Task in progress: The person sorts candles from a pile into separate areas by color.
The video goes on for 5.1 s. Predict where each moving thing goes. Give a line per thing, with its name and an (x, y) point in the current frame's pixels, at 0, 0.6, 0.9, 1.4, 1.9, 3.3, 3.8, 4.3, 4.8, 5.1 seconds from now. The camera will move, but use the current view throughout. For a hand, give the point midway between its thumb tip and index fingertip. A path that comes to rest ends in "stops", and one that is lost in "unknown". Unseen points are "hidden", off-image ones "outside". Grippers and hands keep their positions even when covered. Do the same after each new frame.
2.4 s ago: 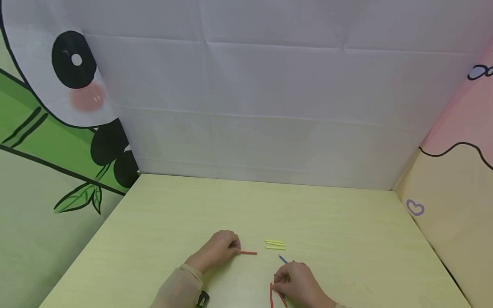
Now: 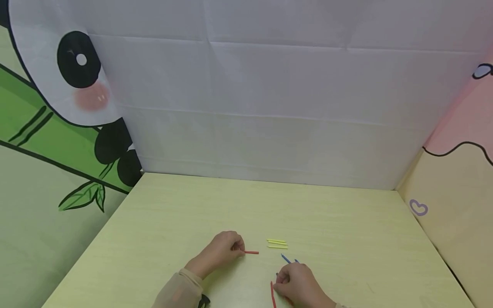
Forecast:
red candle: (282, 302) (282, 302) (283, 298) (278, 294) (272, 295) (265, 268) (263, 264) (259, 262) (257, 260) (256, 259)
left hand: (236, 252) (237, 255) (238, 256) (237, 256) (238, 258) (250, 286) (254, 292) (255, 295) stops
right hand: (270, 285) (270, 282) (271, 280) (269, 278) (267, 274) (265, 262) (262, 260) (260, 258) stops

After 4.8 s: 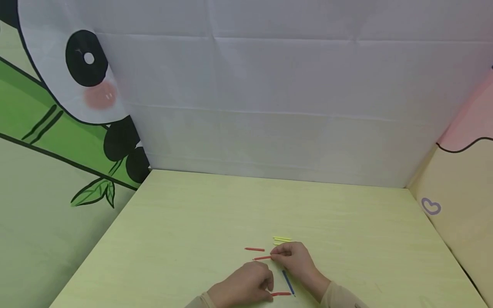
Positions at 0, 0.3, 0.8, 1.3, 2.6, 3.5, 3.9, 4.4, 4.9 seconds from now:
red candle: (280, 294) (280, 294) (280, 296) (280, 296) (280, 299) (281, 298) (281, 298) (275, 290) (270, 284)
left hand: (263, 293) (263, 294) (262, 296) (262, 297) (262, 296) (259, 295) (259, 295) (256, 289) (252, 282)

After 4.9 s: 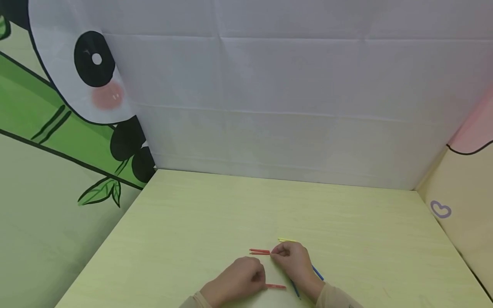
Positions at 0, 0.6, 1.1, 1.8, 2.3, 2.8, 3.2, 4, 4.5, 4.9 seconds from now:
red candle: (275, 287) (271, 281) (270, 277) (266, 269) (265, 265) (265, 261) (264, 259) stops
left hand: (257, 284) (253, 278) (251, 274) (247, 266) (247, 262) (247, 258) (246, 257) stops
right hand: (264, 254) (267, 258) (269, 261) (273, 268) (276, 272) (278, 276) (279, 279) (280, 281) (283, 284) (284, 285)

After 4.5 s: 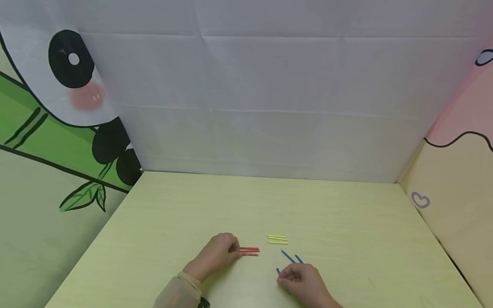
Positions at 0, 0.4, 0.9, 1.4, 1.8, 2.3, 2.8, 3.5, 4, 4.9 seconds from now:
left hand: (233, 254) (233, 253) (239, 256) (253, 263) (262, 269) (269, 272) stops
right hand: (271, 280) (273, 282) (276, 282) (277, 282) (281, 280) (285, 275) (296, 271) (302, 267) stops

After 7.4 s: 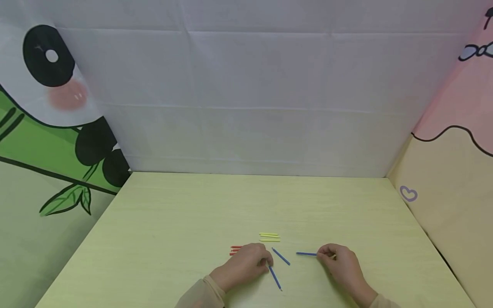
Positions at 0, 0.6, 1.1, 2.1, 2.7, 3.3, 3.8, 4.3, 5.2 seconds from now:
blue candle: (275, 278) (274, 279) (278, 274) (279, 272) (283, 268) (285, 267) (286, 264) (289, 261) (294, 257)
left hand: (263, 266) (260, 267) (260, 270) (260, 268) (264, 265) (267, 264) (268, 261) (271, 259) (276, 255)
right hand: (310, 255) (312, 255) (312, 256) (311, 257) (309, 260) (307, 263) (306, 265) (304, 267) (299, 273)

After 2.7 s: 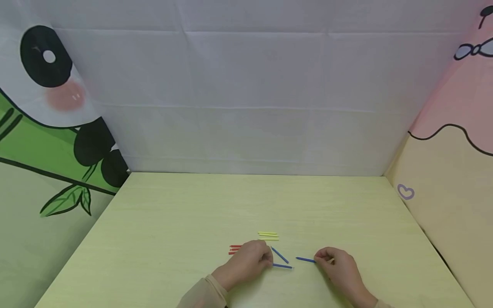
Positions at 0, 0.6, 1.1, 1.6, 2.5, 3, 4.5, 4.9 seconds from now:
blue candle: (283, 266) (285, 264) (286, 261) (289, 258) (294, 255) (298, 254) (308, 254) (307, 255)
left hand: (264, 263) (267, 261) (267, 258) (271, 257) (276, 253) (280, 252) (290, 252) (289, 252)
right hand: (308, 257) (307, 261) (305, 262) (303, 264) (299, 270) (294, 275) (286, 281) (287, 281)

